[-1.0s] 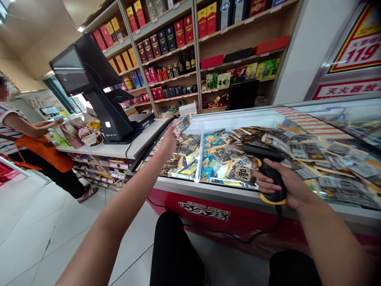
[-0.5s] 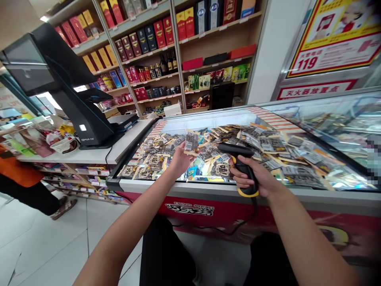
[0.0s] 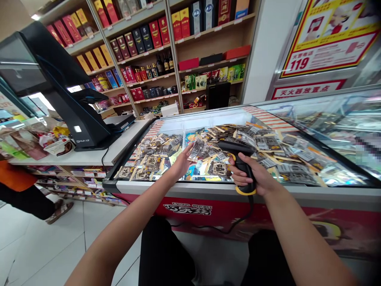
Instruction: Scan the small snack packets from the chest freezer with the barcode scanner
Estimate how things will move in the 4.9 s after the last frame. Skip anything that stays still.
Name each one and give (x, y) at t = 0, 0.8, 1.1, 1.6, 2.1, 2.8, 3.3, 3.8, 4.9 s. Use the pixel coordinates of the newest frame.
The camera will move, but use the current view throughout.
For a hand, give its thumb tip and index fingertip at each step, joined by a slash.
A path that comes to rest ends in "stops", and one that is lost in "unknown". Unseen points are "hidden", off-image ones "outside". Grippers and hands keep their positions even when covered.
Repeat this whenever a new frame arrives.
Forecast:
small dark snack packet: (196, 149) (213, 156) hidden hidden hidden hidden hidden hidden hidden
small dark snack packet: hidden hidden hidden (160, 136) (193, 147) (192, 145) (211, 144) hidden hidden
small dark snack packet: hidden hidden hidden hidden hidden hidden hidden (162, 139) (185, 140)
left hand: (190, 150)/(195, 142) (217, 167)/(223, 162) (181, 147)/(178, 140) (163, 138)/(162, 137) (195, 149)/(194, 143) (194, 150)/(195, 143) (210, 156)/(219, 145) (167, 140)/(157, 136) (190, 150)/(184, 134)

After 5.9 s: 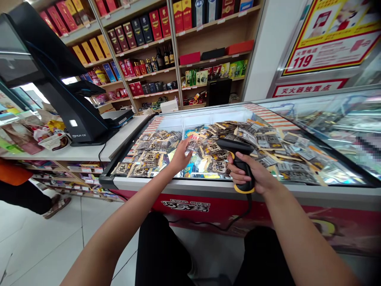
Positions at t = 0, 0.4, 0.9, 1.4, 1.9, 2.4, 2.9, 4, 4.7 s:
small dark snack packet: (192, 142) (197, 144) (198, 144) (216, 143) hidden hidden hidden hidden hidden
small dark snack packet: hidden hidden hidden hidden hidden (175, 136) (180, 130) (191, 135) (196, 139)
left hand: (194, 150)/(193, 135) (195, 152)/(197, 137) (195, 152)/(197, 137) (207, 150)/(219, 147) (187, 133)/(185, 127) (180, 141)/(173, 139) (177, 135)/(175, 137) (189, 139)/(181, 143) (196, 142)/(185, 146)
right hand: (234, 153)/(232, 162) (233, 155)/(231, 163) (234, 155)/(231, 164) (241, 150)/(237, 158) (239, 151)/(237, 159) (240, 151)/(237, 159) (239, 151)/(238, 159) (243, 150)/(239, 161) (243, 151)/(237, 161)

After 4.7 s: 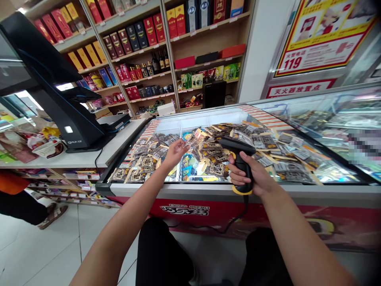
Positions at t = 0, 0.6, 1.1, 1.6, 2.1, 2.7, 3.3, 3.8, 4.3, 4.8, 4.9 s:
black and yellow barcode scanner: (240, 156) (240, 157) (245, 154) (244, 156) (244, 158) (242, 160) (240, 159) (235, 162) (234, 162) (247, 156) (246, 157)
small dark snack packet: (192, 142) (194, 141) (207, 142) hidden hidden hidden hidden hidden hidden hidden hidden
small dark snack packet: hidden hidden hidden hidden hidden (157, 135) (181, 143) (191, 146) (190, 146) (211, 134) hidden
left hand: (192, 145)/(182, 150) (194, 145)/(182, 151) (201, 146)/(207, 142) (186, 145)/(188, 139) (146, 151)/(147, 146) (157, 133)/(155, 135) (181, 142)/(178, 139) (194, 151)/(191, 141) (193, 150)/(189, 144) (206, 140)/(214, 139) (213, 142)/(220, 139)
right hand: (239, 153)/(234, 163) (239, 154)/(234, 165) (242, 152)/(238, 159) (240, 151)/(239, 159) (239, 151)/(237, 160) (238, 156)/(234, 163) (235, 161)/(231, 166) (231, 160)/(225, 168) (230, 160)/(226, 169) (245, 156)/(240, 160) (245, 156)/(240, 160)

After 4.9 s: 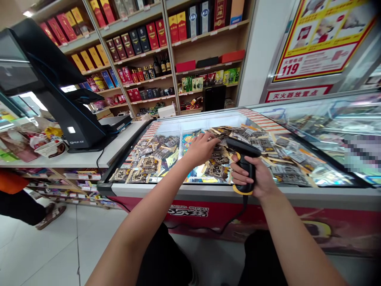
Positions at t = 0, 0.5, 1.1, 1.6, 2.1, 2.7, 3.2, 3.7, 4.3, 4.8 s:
black and yellow barcode scanner: (244, 159) (243, 160) (238, 162) (229, 167) (236, 166) (239, 166) (240, 168) (232, 167) (228, 167) (236, 166)
small dark snack packet: hidden hidden hidden hidden hidden hidden (152, 164) (176, 143) (182, 147) (188, 136)
left hand: (213, 145)/(220, 142) (166, 152)/(162, 148) (174, 142)/(173, 140) (176, 145)/(173, 141) (185, 138)/(187, 136) (199, 143)/(197, 136) (150, 169)/(159, 160) (173, 136)/(179, 135) (174, 141)/(185, 137) (189, 136)/(192, 131)
right hand: (243, 158)/(238, 162) (238, 157)/(237, 163) (235, 159)/(228, 166) (224, 162)/(221, 172) (234, 165)/(227, 172) (238, 164)/(231, 172) (237, 165)/(231, 172) (230, 167)/(223, 174) (222, 164)/(221, 174) (233, 165)/(227, 173)

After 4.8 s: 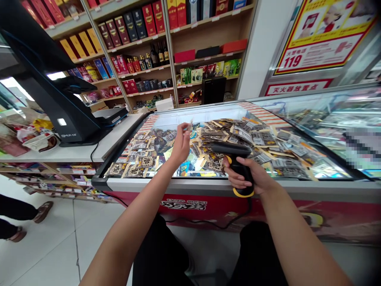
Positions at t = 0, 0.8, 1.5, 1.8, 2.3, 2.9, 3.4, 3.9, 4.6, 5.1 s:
small dark snack packet: hidden hidden (174, 135) (182, 139) (187, 145) (189, 135) (215, 131) hidden hidden hidden
small dark snack packet: hidden hidden hidden hidden hidden hidden hidden hidden (151, 138) (179, 136)
left hand: (189, 129)/(191, 123) (169, 153)/(168, 147) (165, 125)/(180, 128) (175, 130)/(186, 130) (184, 137)/(190, 139) (192, 136)/(193, 129) (221, 132)/(225, 133) (163, 138)/(164, 134) (152, 143)/(149, 137) (183, 138)/(178, 132)

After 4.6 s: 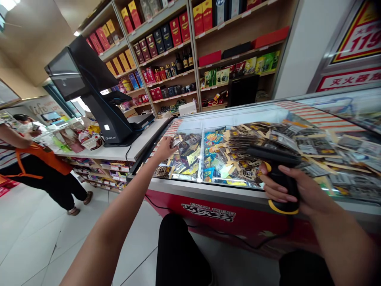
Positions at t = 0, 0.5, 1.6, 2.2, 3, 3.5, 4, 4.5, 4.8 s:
black and yellow barcode scanner: (278, 170) (279, 170) (274, 171) (276, 172) (276, 172) (275, 172) (275, 171) (276, 172) (267, 170)
small dark snack packet: (176, 141) (205, 141) hidden (246, 128) hidden hidden hidden hidden hidden
small dark snack packet: hidden hidden hidden hidden hidden (166, 141) (186, 139) (195, 146) (196, 146)
left hand: (177, 147)/(175, 141) (210, 143)/(204, 137) unknown
right hand: (273, 165)/(266, 174) (272, 166)/(264, 175) (268, 168)/(260, 177) (269, 168)/(260, 176) (269, 168)/(262, 177) (268, 167)/(261, 177) (269, 168)/(261, 176) (270, 169)/(261, 177) (258, 167)/(258, 179)

